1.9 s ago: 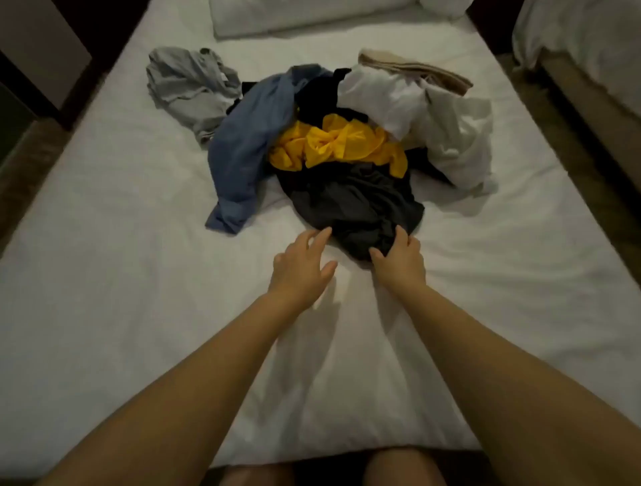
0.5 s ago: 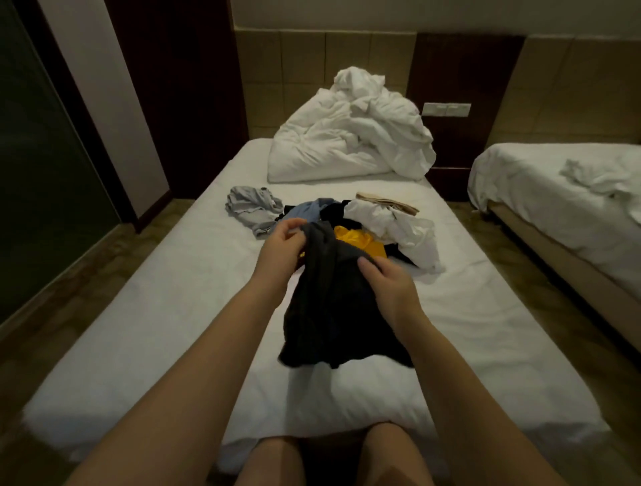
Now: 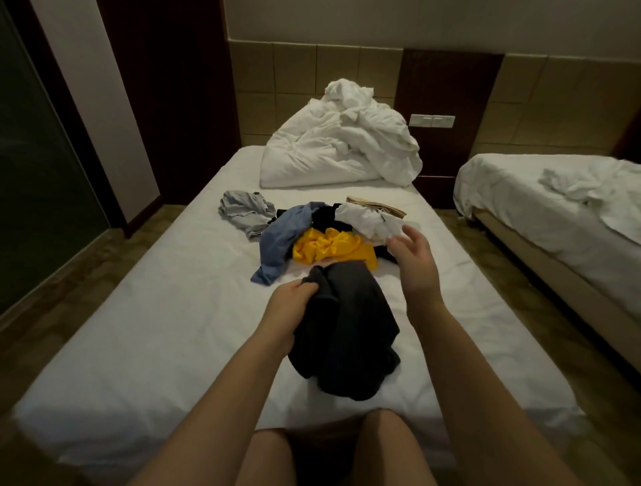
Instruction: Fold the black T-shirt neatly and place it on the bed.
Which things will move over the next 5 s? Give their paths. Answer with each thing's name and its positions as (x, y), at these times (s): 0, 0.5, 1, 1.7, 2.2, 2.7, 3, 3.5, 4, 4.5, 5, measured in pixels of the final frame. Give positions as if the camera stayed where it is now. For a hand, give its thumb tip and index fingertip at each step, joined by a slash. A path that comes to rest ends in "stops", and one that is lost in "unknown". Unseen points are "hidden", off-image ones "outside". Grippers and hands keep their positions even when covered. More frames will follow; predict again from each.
black T-shirt with West Cpast print: (346, 326) (321, 316) (322, 316) (334, 336) (319, 324) (309, 303) (343, 341) (337, 328) (313, 320) (319, 309) (330, 292)
left hand: (313, 286)/(322, 292) (312, 248)/(320, 253) (331, 193)/(337, 196) (336, 226)/(346, 216) (311, 172)/(318, 175) (235, 182)/(250, 189) (320, 263)/(320, 260) (299, 279)/(312, 277) (262, 229)/(263, 233) (240, 212)/(250, 213) (267, 210)/(270, 210)
right hand: (388, 237)/(395, 224) (343, 244)/(337, 251) (330, 220)/(336, 208) (340, 218)/(322, 222) (342, 297)/(332, 280) (396, 243)/(388, 238) (355, 221)/(352, 220) (396, 207)/(389, 190) (389, 254)/(385, 253) (397, 203)/(392, 214) (408, 164)/(393, 180)

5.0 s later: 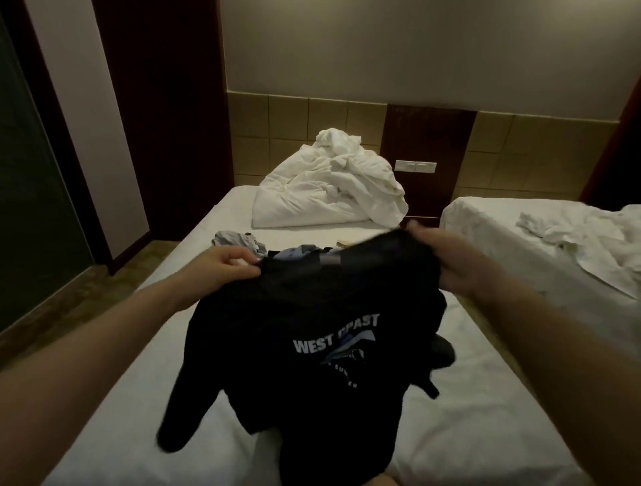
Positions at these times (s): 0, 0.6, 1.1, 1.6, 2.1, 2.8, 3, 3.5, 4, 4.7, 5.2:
black T-shirt with West Cpast print: (322, 351) (328, 372) (334, 346) (334, 320) (333, 339) (336, 389) (333, 377) (319, 361) (333, 339) (354, 337) (356, 304)
left hand: (262, 268)/(265, 267) (240, 282)/(244, 287) (251, 250)/(256, 263) (274, 191)/(265, 203) (326, 225)/(334, 237) (364, 270)/(358, 259) (345, 268)/(356, 259) (330, 269)/(349, 263) (337, 262)/(331, 260) (363, 300)/(362, 304) (305, 236)/(310, 244)
right hand: (395, 229)/(381, 241) (419, 276)/(399, 276) (419, 199)/(414, 201) (431, 185)/(431, 192) (369, 236)/(355, 241) (361, 270)/(343, 269) (356, 270)/(337, 271) (328, 276)/(324, 255) (328, 226)/(332, 225) (373, 198)/(367, 197) (390, 227)/(387, 212)

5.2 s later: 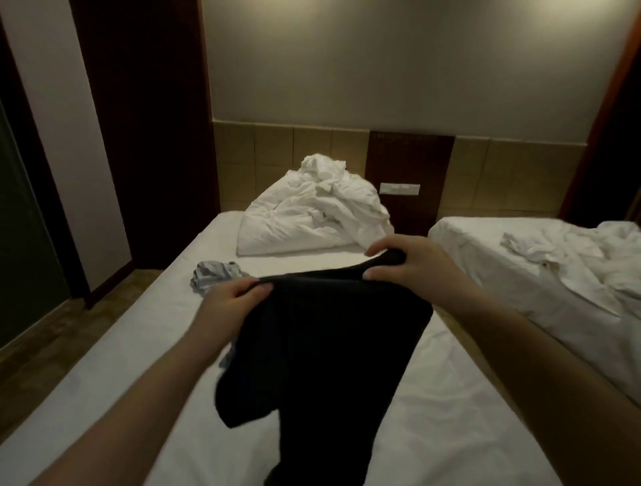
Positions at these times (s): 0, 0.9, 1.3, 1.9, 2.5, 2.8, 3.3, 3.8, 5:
black T-shirt with West Cpast print: (330, 356) (309, 306) (315, 327) (310, 353) (315, 296) (322, 290) (315, 295) (327, 316) (323, 255)
left hand: (275, 283)/(281, 290) (251, 184)/(256, 201) (248, 211)/(257, 222) (215, 254)/(228, 241) (222, 188)/(230, 192) (231, 192)/(238, 196) (228, 193)/(233, 194) (231, 185)/(235, 192) (261, 174)/(262, 179)
right hand: (363, 270)/(361, 254) (417, 194)/(404, 193) (410, 206)/(398, 201) (376, 264)/(373, 250) (404, 157)/(390, 143) (397, 174)/(387, 165) (394, 166)/(381, 161) (414, 162)/(399, 165) (367, 146)/(363, 141)

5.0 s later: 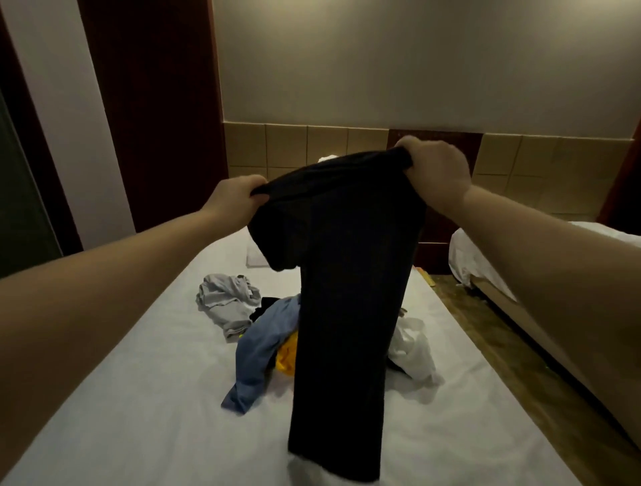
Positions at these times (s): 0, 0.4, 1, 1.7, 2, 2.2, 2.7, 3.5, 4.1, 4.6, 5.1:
black T-shirt with West Cpast print: (346, 296) (340, 277) outside outside outside outside outside outside outside outside outside
left hand: (266, 192)/(268, 197) (244, 220)/(245, 225) outside outside outside outside outside outside outside outside outside
right hand: (404, 154)/(399, 147) (412, 180)/(407, 170) outside outside unknown

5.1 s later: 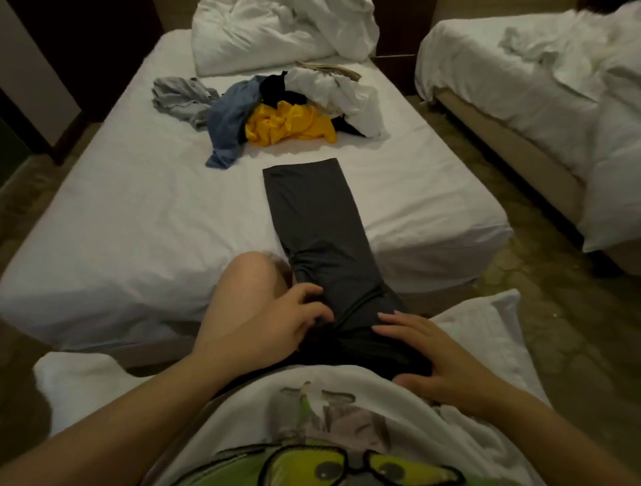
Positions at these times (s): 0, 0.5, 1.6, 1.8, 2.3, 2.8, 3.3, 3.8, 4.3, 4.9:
black T-shirt with West Cpast print: (333, 266) (329, 244) (309, 194) (307, 192) (311, 196) (309, 190) (311, 194) (309, 183) (307, 200) (309, 170)
left hand: (309, 322)/(330, 310) (311, 313)/(324, 299) (279, 175)/(293, 176) (273, 175)/(290, 177) (283, 171)/(298, 184) (297, 212)/(292, 217) (288, 242)/(282, 237) (275, 235)/(276, 221) (269, 258)/(278, 244) (270, 167)/(271, 169)
right hand: (387, 377)/(370, 317) (420, 296)/(407, 284) (317, 162)/(319, 158) (316, 162)/(321, 158) (325, 162)/(329, 159) (337, 215)/(348, 203) (359, 229)/(369, 223) (354, 228)/(354, 212) (359, 237)/(354, 226) (348, 164)/(349, 165)

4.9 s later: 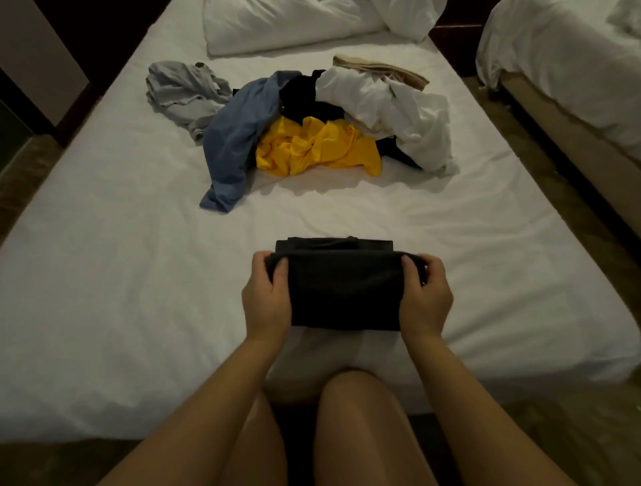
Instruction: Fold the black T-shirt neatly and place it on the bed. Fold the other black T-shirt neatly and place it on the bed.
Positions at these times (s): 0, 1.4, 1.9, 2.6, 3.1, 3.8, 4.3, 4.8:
black T-shirt with West Cpast print: (346, 286) (492, 292) (515, 292) (514, 240) (514, 240) hidden hidden hidden
white garment: (394, 112) (394, 112) (394, 112) (394, 112) (394, 112) (375, 91) (331, 79) (343, 86)
black T-shirt: (301, 98) (301, 98) (301, 98) (301, 98) (301, 98) (301, 98) (301, 98) (367, 143)
left hand: (282, 258)/(284, 260) (458, 298)/(447, 260) (493, 315)/(468, 263) (343, 229)/(321, 218) (344, 182)/(328, 163) (365, 94)/(349, 41) (302, 64)/(302, 25) (342, 95)/(318, 60)
right hand: (409, 258)/(409, 258) (538, 284)/(536, 269) (558, 282)/(556, 269) (377, 219)/(386, 200) (401, 170)/(410, 146) (379, 74)/(409, 51) (296, 48)/(289, 39) (373, 139)/(378, 136)

